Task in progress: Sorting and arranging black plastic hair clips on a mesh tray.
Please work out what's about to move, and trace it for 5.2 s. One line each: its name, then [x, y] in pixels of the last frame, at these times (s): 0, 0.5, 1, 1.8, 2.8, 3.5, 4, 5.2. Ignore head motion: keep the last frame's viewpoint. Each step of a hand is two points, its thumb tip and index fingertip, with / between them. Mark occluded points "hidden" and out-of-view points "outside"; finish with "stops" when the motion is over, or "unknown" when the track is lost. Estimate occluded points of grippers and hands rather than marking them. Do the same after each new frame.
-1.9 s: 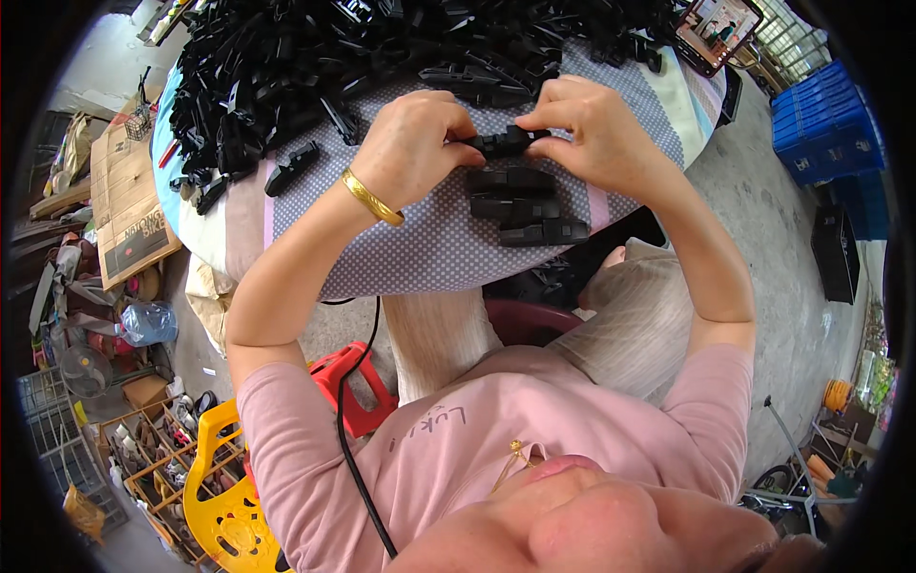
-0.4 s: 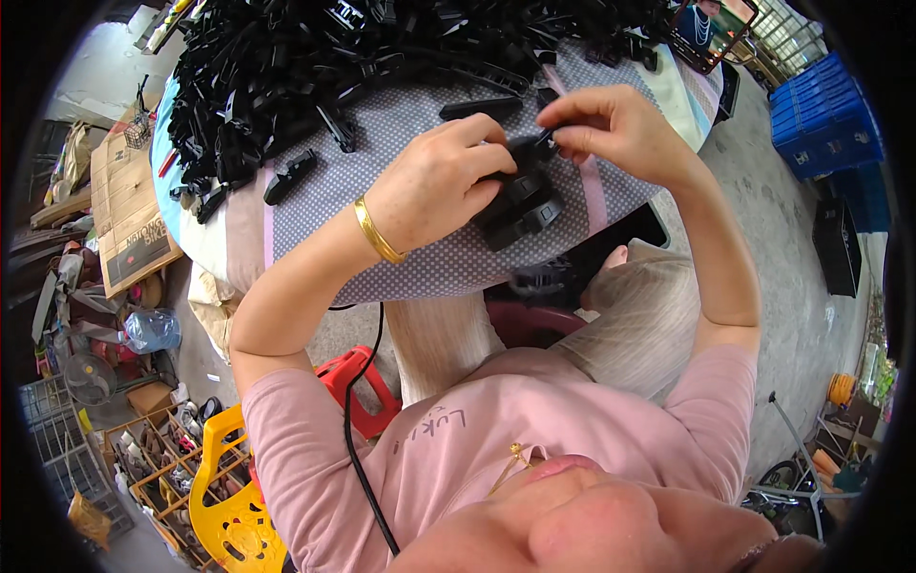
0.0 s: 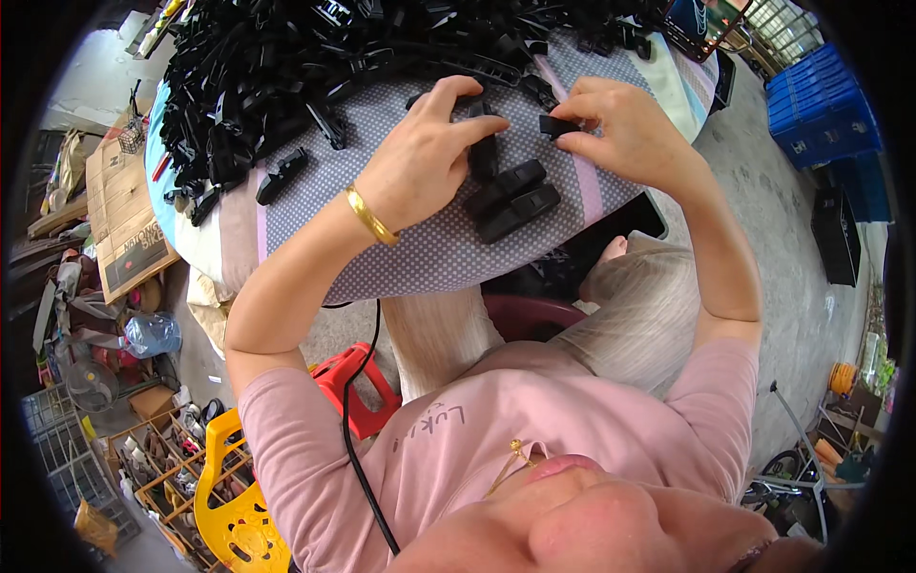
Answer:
black plastic hair clip: [482, 143] [488, 145] [505, 152] [535, 235] stops
black plastic hair clip: [421, 100] [421, 100] [421, 100] [421, 100] [487, 123] [531, 208] stops
black plastic hair clip: [479, 66] [479, 66] [479, 66] [479, 66] [479, 66] [489, 83] [479, 107] [503, 166]
small black clip lever: [557, 126] [528, 134] hidden hidden hidden hidden hidden hidden
left hand: [470, 148]/[497, 123] [483, 161]/[474, 135] [486, 165]/[474, 141] [431, 108]/[455, 102] [460, 131]/[454, 115] [473, 94]/[487, 61] [467, 107]/[464, 98] [493, 181]/[493, 151]
right hand: [564, 138]/[560, 111] [542, 144]/[536, 118] [532, 153]/[520, 128] [530, 105]/[522, 77] [528, 125]/[522, 102] [542, 59]/[529, 32] [564, 95]/[539, 80] [578, 107]/[559, 88]

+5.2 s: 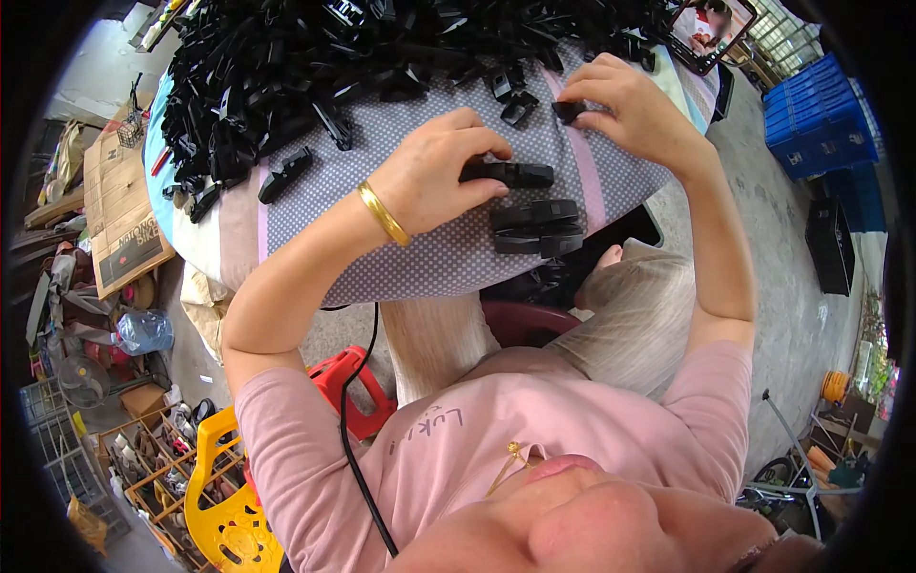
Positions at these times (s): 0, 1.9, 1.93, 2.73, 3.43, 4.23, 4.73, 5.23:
black plastic hair clip: [508, 173] [505, 194] stops
black plastic hair clip: hidden [440, 85] [455, 108] [492, 145] [501, 171] stops
black plastic hair clip: [334, 125] [334, 125] [334, 125] [334, 125] [338, 123] [473, 130] [483, 136] [511, 161]
black plastic hair clip: [285, 175] [285, 175] [285, 175] [285, 175] [285, 175] [285, 175] [285, 175] [347, 144]
left hand: [497, 187]/[497, 158] [409, 107]/[400, 96] [432, 122]/[424, 111] [469, 155]/[460, 141] [318, 124]/[338, 105] [452, 141]/[444, 122] [458, 150]/[454, 130] [344, 162]/[330, 142]
right hand: [581, 116]/[564, 97] [534, 117]/[526, 83] [533, 115]/[525, 80] [522, 157]/[512, 133] [498, 87]/[502, 55] [512, 134]/[506, 107] [501, 142]/[496, 118] [501, 112]/[498, 84]

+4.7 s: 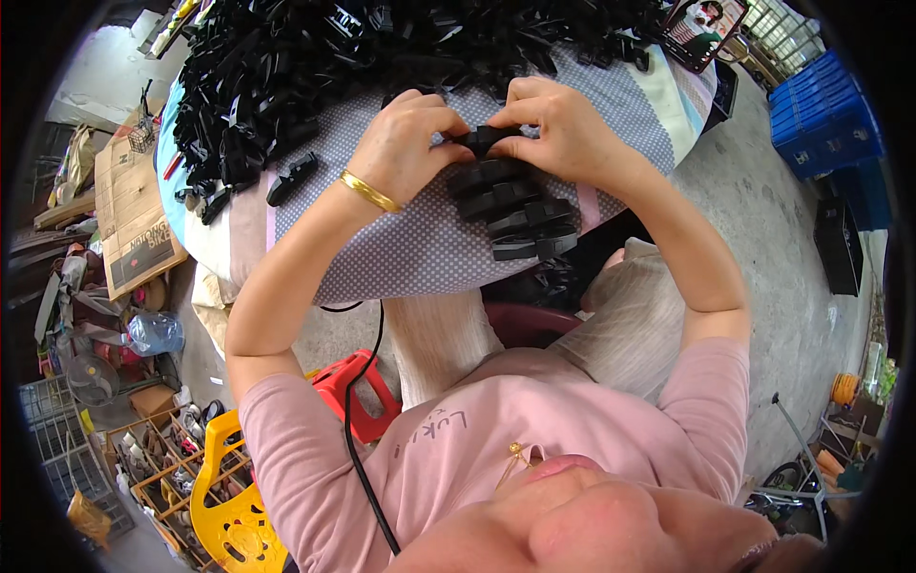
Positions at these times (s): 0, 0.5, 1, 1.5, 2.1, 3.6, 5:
black plastic hair clip: [482, 140] [509, 203] stops
black plastic hair clip: [292, 179] [352, 150] [501, 109] [493, 122] [502, 128] [511, 179] [511, 179]
left hand: [458, 155]/[454, 135] [350, 167]/[336, 148] [487, 126]/[486, 105] [481, 142]/[478, 118] [491, 146]/[491, 126] [480, 130]/[489, 109] [485, 148]/[482, 124]
right hand: [499, 146]/[494, 123] [499, 117]/[496, 89] [542, 85]/[535, 74] [534, 128]/[523, 110] [526, 139]/[521, 116] [534, 126]/[523, 107] [544, 141]/[541, 119]

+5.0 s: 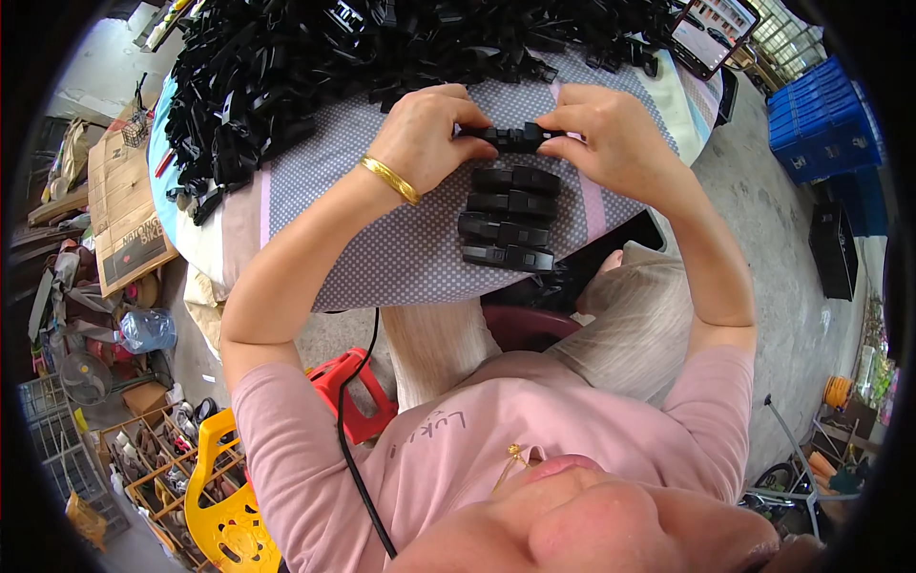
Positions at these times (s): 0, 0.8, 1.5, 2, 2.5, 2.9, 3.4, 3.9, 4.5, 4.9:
black plastic hair clip: [505, 138] [515, 170] stops
black plastic hair clip: hidden [411, 28] [470, 104] [491, 120] [501, 125] [495, 149] [503, 152] stops
black plastic hair clip: hidden hidden hidden hidden hidden hidden [374, 2] [498, 114] [497, 124] [502, 124]
small black clip lever: hidden [545, 85] [537, 106] [551, 103] [521, 117] hidden hidden hidden hidden hidden
left hand: [485, 150]/[483, 126] [418, 49]/[414, 18] [442, 104]/[470, 75] [490, 143]/[482, 106] [472, 137]/[464, 121] [456, 110]/[447, 78] [370, 20]/outside [474, 126]/[479, 99] [475, 136]/[474, 118] [483, 135]/[482, 117]
right hand: [547, 145]/[544, 122] [533, 93]/[525, 63] [530, 128]/[509, 90] [553, 123]/[548, 95] [522, 132]/[511, 108] [517, 147]/[507, 124] [518, 92]/[522, 64] [545, 89]/[534, 66] [538, 126]/[533, 100] [523, 131]/[517, 106]

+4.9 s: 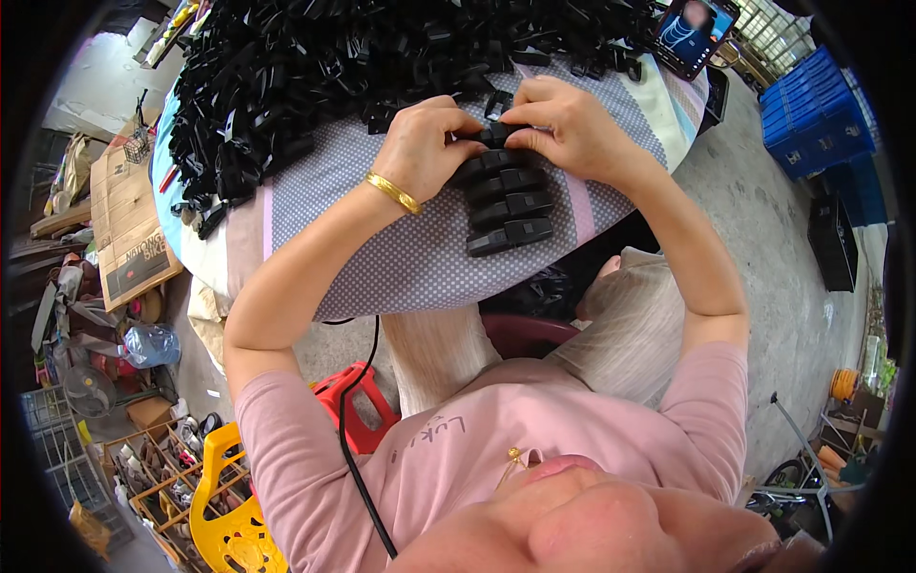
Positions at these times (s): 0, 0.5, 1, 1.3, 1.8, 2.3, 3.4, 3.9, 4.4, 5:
black plastic hair clip: [491, 135] [506, 178] stops
black plastic hair clip: hidden hidden [323, 42] [459, 82] [482, 154] [470, 136] [488, 142] [511, 182] stops
black plastic hair clip: hidden hidden hidden hidden hidden hidden hidden hidden [355, 34] [479, 129]
small black clip lever: [497, 103] [494, 109] [525, 104] [547, 115] [516, 133] [538, 141] hidden hidden hidden hidden
left hand: [474, 146]/[472, 128] [370, 58]/[352, 28] [324, 37]/[317, 27] [421, 77]/[425, 52] [470, 166]/[482, 129] [452, 132]/[469, 106] [475, 156]/[467, 137] [354, 69]/[337, 51] [357, 45]/[353, 23] [462, 139]/[464, 116]
right hand: [512, 140]/[506, 117] [504, 117]/[488, 88] [524, 123]/[510, 91] [550, 121]/[548, 97] [526, 140]/[521, 117] [536, 150]/[533, 127] [506, 149]/[503, 129] [503, 102]/[499, 71] [535, 76]/[534, 43] [538, 86]/[527, 75]

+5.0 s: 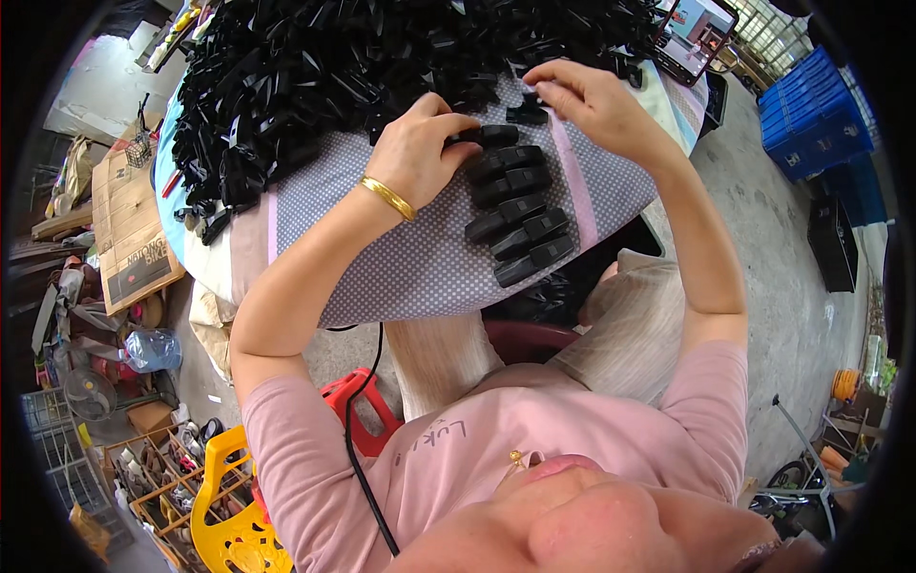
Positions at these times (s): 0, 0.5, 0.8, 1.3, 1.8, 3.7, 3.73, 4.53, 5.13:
black plastic hair clip: [484, 136] [471, 148] [478, 148] [496, 143] [517, 166] [510, 169] stops
black plastic hair clip: hidden hidden hidden hidden hidden [500, 121] [495, 121] [495, 130] [508, 151]
left hand: [467, 145]/[469, 123] [476, 155]/[481, 122] [458, 147]/[465, 120] [472, 155]/[464, 135] [484, 173]/[480, 155] [473, 130]/[471, 112] [478, 141]/[475, 120] [469, 142]/[461, 126] [462, 97]/[457, 78]
right hand: [542, 93]/[531, 82] [542, 161]/[527, 137] [541, 147]/[530, 123] [534, 148]/[527, 121] [513, 144]/[511, 116] [522, 130]/[513, 106] [523, 127]/[514, 103] [533, 130]/[527, 107] [519, 125]/[505, 104]

